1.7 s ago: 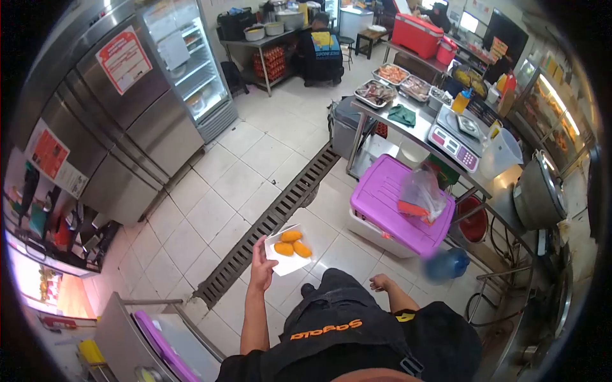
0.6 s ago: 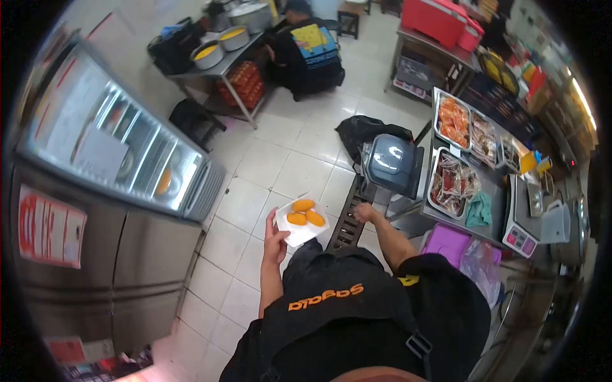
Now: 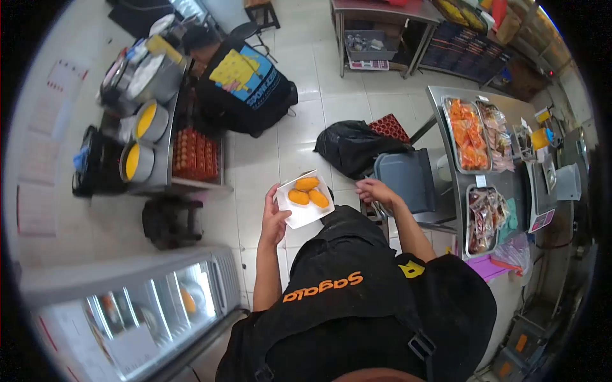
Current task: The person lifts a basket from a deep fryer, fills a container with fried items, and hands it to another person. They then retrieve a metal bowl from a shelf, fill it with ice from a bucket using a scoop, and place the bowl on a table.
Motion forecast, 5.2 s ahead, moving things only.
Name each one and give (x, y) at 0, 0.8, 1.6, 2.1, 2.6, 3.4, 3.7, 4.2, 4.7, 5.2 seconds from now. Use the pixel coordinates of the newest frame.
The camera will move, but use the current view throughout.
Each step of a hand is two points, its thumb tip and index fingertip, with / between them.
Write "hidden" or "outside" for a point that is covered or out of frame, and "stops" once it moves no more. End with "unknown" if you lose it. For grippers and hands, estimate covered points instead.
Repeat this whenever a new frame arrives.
white paper tray of fried nuggets: (305, 199) (296, 24) outside outside outside outside outside outside outside hidden
left hand: (290, 214)/(278, 184) (284, 26)/(289, 20) outside outside outside outside outside outside outside outside
right hand: (361, 185)/(357, 187) (313, 21)/(317, 25) outside outside outside outside outside outside outside outside

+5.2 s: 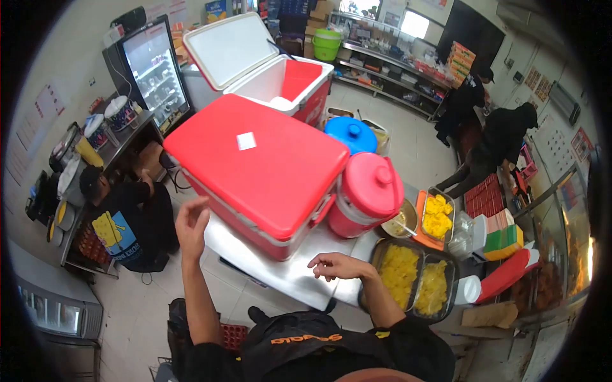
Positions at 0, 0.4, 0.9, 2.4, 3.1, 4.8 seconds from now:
left hand: (206, 212)/(204, 203) (142, 304)/(141, 297) (113, 303)/(116, 302) (85, 345)/(89, 342) outside unknown
right hand: (317, 272)/(312, 269) (176, 287)/(181, 282) (135, 263)/(139, 258) (89, 309)/(91, 309) unknown

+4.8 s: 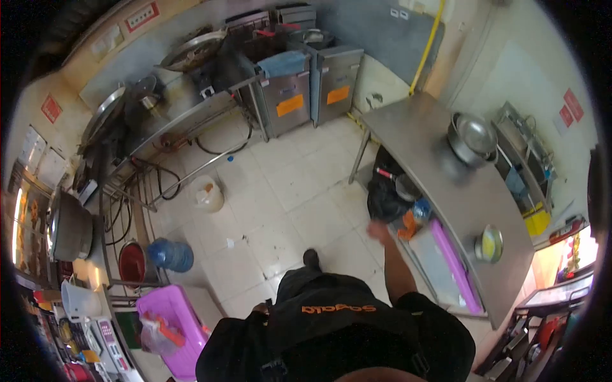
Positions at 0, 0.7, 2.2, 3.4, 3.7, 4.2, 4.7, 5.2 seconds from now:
left hand: (275, 306)/(272, 304) (279, 149)/(281, 151) (337, 136)/(337, 133) (444, 263)/(441, 263) (423, 308)/(420, 307) (422, 363)/(420, 361) outside outside
right hand: (369, 233)/(369, 232) (349, 161)/(351, 163) (274, 186)/(273, 184) (319, 270)/(317, 271) (322, 278)/(322, 278) outside outside outside

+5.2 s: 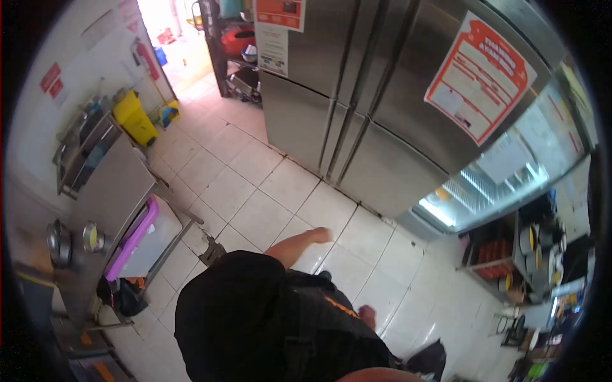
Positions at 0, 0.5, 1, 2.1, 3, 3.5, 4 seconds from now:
stainless steel mixing bowl: hidden (251, 14) (251, 14) (251, 14) (245, 21) (232, 52) (251, 37)
left hand: (325, 240)/(322, 240) (240, 281)/(238, 281) (219, 209)/(220, 212) (231, 33)/(230, 28) (230, 25)/(230, 23) (222, 54)/(226, 50) (241, 38)/(243, 35)
right hand: (363, 308)/(364, 310) (372, 225)/(371, 227) (287, 176)/(286, 176) (254, 96)/(253, 98) (251, 83)/(249, 84) (225, 110)/(224, 111) (202, 117)/(200, 118)

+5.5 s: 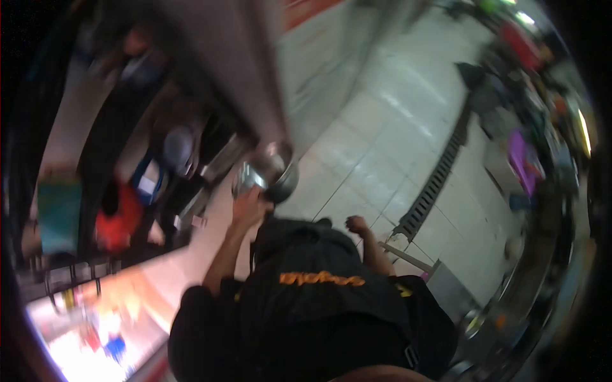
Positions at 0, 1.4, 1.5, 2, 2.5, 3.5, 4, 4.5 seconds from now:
stainless steel mixing bowl: (267, 175) (476, 100) (477, 94) (487, 70) (483, 45) (492, 26) (491, 20) (492, 14)
left hand: (269, 204)/(261, 193) (465, 83)/(469, 91) (466, 79)/(470, 86) (482, 58)/(484, 65) (477, 33)/(479, 40) (486, 18)/(489, 23) (486, 14)/(489, 18) (488, 9)/(490, 13)
right hand: (345, 227)/(343, 223) (486, 125)/(483, 127) (489, 118)/(485, 120) (494, 78)/(495, 85) (496, 58)/(497, 62) (501, 32)/(502, 36) (494, 26)/(496, 29) (500, 20)/(502, 23)

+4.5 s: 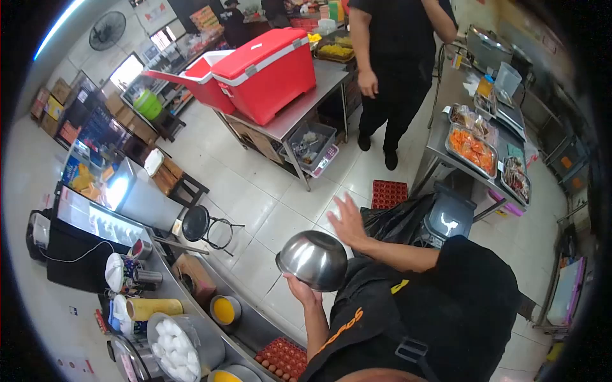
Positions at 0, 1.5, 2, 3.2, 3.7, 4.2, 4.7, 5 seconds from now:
stainless steel mixing bowl: (312, 261) (164, 136) (154, 119) (137, 106) (128, 113) (121, 127) (121, 135) (124, 141)
green bucket lid with blue knob: (143, 98) (143, 98) (143, 98) (143, 98) (143, 98) (142, 98) (123, 104) (121, 128)
left hand: (286, 273)/(296, 259) (155, 140)/(160, 138) (148, 118)/(152, 121) (132, 112)/(135, 113) (127, 115)/(128, 116) (120, 129)/(122, 130) (119, 137)/(120, 139) (122, 141)/(123, 145)
right hand: (327, 221)/(332, 207) (173, 124)/(176, 127) (199, 121)/(203, 121) (141, 102)/(142, 104) (134, 96)/(135, 93) (135, 97)/(136, 95) (117, 102)/(117, 100) (116, 124)/(115, 123)

